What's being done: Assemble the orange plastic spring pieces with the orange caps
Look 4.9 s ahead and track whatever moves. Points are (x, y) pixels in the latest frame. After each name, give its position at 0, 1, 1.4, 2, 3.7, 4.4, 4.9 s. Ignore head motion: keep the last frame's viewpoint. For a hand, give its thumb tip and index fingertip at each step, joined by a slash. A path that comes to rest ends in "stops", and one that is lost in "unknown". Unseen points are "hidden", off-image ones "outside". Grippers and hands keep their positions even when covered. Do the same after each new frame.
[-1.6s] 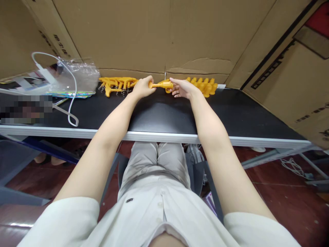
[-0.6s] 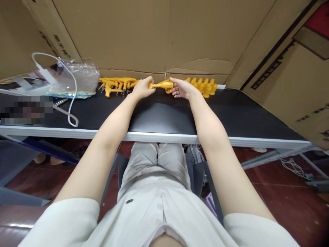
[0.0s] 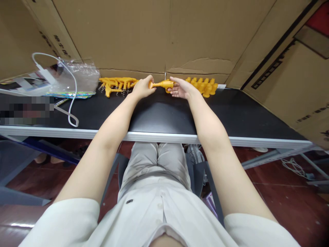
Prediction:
orange plastic cap: (167, 84) (162, 88) stops
orange T-handle spring piece: hidden hidden hidden hidden (119, 82) (118, 64) (143, 75)
orange plastic cap: hidden hidden hidden hidden hidden (191, 81) (170, 84)
left hand: (154, 90)/(154, 82) (152, 90)/(152, 77) (152, 91)/(153, 79) (152, 91)/(154, 80) (133, 84)/(125, 80) (121, 70)/(124, 74) (152, 82)/(151, 81)
right hand: (167, 76)/(168, 84) (163, 94)/(160, 86) (162, 92)/(160, 85) (160, 92)/(162, 83) unknown

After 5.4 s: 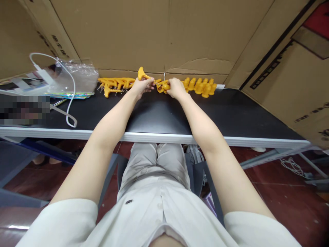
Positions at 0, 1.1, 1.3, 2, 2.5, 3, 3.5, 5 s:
orange T-handle spring piece: (144, 75) (152, 86) stops
left hand: (154, 79)/(153, 80) (149, 91)/(150, 86) (149, 91)/(151, 86) (148, 90)/(151, 86) (150, 90)/(150, 86) (153, 89)/(152, 85) (151, 91)/(152, 87) (154, 90)/(151, 87)
right hand: (167, 90)/(165, 86) (163, 91)/(165, 82) (162, 89)/(169, 85) (162, 83)/(169, 86) (160, 85)/(161, 83) (163, 89)/(163, 88) (161, 95)/(165, 94) (161, 86)/(162, 84)

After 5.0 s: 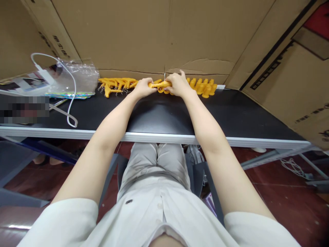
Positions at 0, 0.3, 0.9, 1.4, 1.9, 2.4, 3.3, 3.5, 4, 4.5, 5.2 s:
orange T-handle spring piece: (153, 85) (154, 85) (153, 85) (154, 84) (153, 83) (154, 83) (151, 84) (152, 85) (154, 83) (154, 83) (149, 76)
orange plastic cap: (164, 84) (164, 85) (164, 83) (165, 84) (165, 85) (165, 84) (163, 83) (163, 84) (164, 82) (165, 84) (161, 76)
left hand: (154, 90)/(152, 87) (152, 89)/(153, 84) (155, 91)/(152, 87) (155, 89)/(153, 82) (154, 88)/(153, 81) (155, 89)/(154, 82) (150, 89)/(150, 82) (151, 90)/(151, 83) (155, 89)/(154, 82) (153, 88)/(153, 81) (153, 84)/(149, 67)
right hand: (161, 86)/(163, 85) (162, 91)/(164, 90) (162, 86)/(162, 84) (160, 90)/(165, 89) (160, 91)/(164, 90) (160, 88)/(163, 87) (165, 94)/(165, 79) (163, 92)/(164, 79) (159, 86)/(161, 83) (157, 87)/(161, 84) (161, 66)/(163, 73)

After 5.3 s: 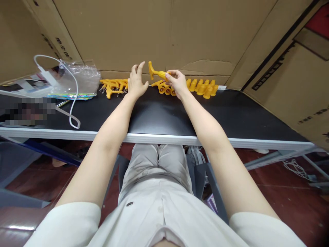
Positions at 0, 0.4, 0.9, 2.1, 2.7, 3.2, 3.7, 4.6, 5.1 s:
orange T-handle spring piece: (153, 71) (150, 84) (153, 84) (152, 84) (152, 83) (152, 84) (151, 86) stops
orange plastic cap: (162, 75) (156, 87) stops
orange T-handle spring piece: (111, 91) (111, 91) (111, 91) (111, 91) (111, 91) (111, 91) (111, 91) (113, 90) (120, 79)
orange plastic cap: (189, 84) (189, 84) (189, 84) (189, 84) (189, 87) (190, 92) stops
left hand: (151, 85)/(147, 65) (140, 83)/(139, 69) (143, 86)/(142, 72) (154, 94)/(157, 87) (155, 92)/(155, 86) (157, 92)/(157, 85) (155, 91)/(158, 87) (129, 82)/(119, 86) (118, 76)/(120, 73)
right hand: (159, 69)/(163, 73) (155, 90)/(151, 87) (155, 93)/(152, 89) (189, 87)/(186, 83) (191, 82)/(191, 77) (189, 92)/(190, 87) (187, 95)/(189, 92) (186, 97)/(188, 94) (186, 98)/(188, 95)

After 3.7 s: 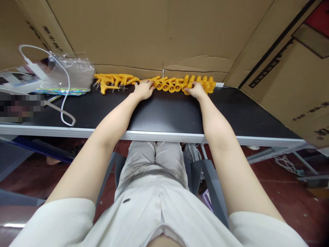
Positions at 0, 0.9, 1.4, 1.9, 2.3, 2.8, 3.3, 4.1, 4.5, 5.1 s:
orange T-handle spring piece: (105, 87) (107, 85) (114, 74) (116, 72) (112, 73) (141, 76) (148, 79) (154, 84) (153, 85) (154, 82)
orange plastic cap: (187, 89) (187, 87) (186, 87) (186, 87) (186, 87) (178, 85) (173, 88) (170, 85) (167, 85) (167, 82)
orange T-handle spring piece: hidden (122, 80) (124, 77) (126, 78) (127, 87) stops
left hand: (152, 87)/(155, 83) (125, 76)/(115, 81) (113, 69)/(115, 67) (140, 78)/(130, 70) (119, 64)/(115, 67) (150, 81)/(156, 78) (154, 87)/(159, 83) (152, 91)/(153, 77) (150, 91)/(152, 79) (151, 88)/(153, 76)
right hand: (184, 91)/(187, 88) (184, 94)/(186, 91) (184, 95)/(185, 91) (184, 95)/(186, 90) (184, 95)/(185, 90) (182, 90)/(178, 85) (173, 92)/(171, 88) (168, 92)/(168, 83) (165, 89)/(173, 83) (164, 76)/(173, 85)

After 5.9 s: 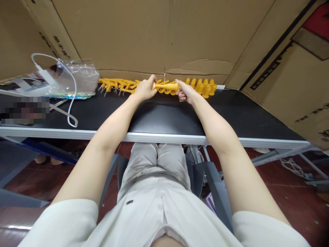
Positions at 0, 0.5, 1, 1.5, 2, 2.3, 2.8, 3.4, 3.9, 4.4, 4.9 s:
orange T-handle spring piece: (157, 86) (157, 85) (154, 85) (155, 85) (156, 84) (156, 86) (154, 85) (155, 86) (155, 85) (164, 74) (147, 77)
orange plastic cap: (171, 86) (171, 85) (168, 85) (169, 85) (170, 84) (169, 85) (166, 85) (167, 86) (167, 85) (176, 76) (153, 77)
left hand: (154, 91)/(156, 81) (154, 90)/(156, 81) (157, 90)/(154, 82) (156, 90)/(155, 81) (156, 89)/(156, 81) (155, 90)/(155, 81) (156, 89)/(154, 80) (155, 90)/(155, 82) (157, 90)/(155, 77) (137, 93)/(138, 90) (135, 92)/(133, 87)
right hand: (170, 71)/(172, 90) (171, 71)/(173, 91) (165, 88)/(171, 83) (169, 74)/(174, 89) (170, 71)/(174, 87) (168, 73)/(171, 91) (165, 81)/(173, 85) (167, 76)/(171, 86) (167, 77)/(170, 84) (166, 74)/(177, 75) (150, 84)/(147, 76)

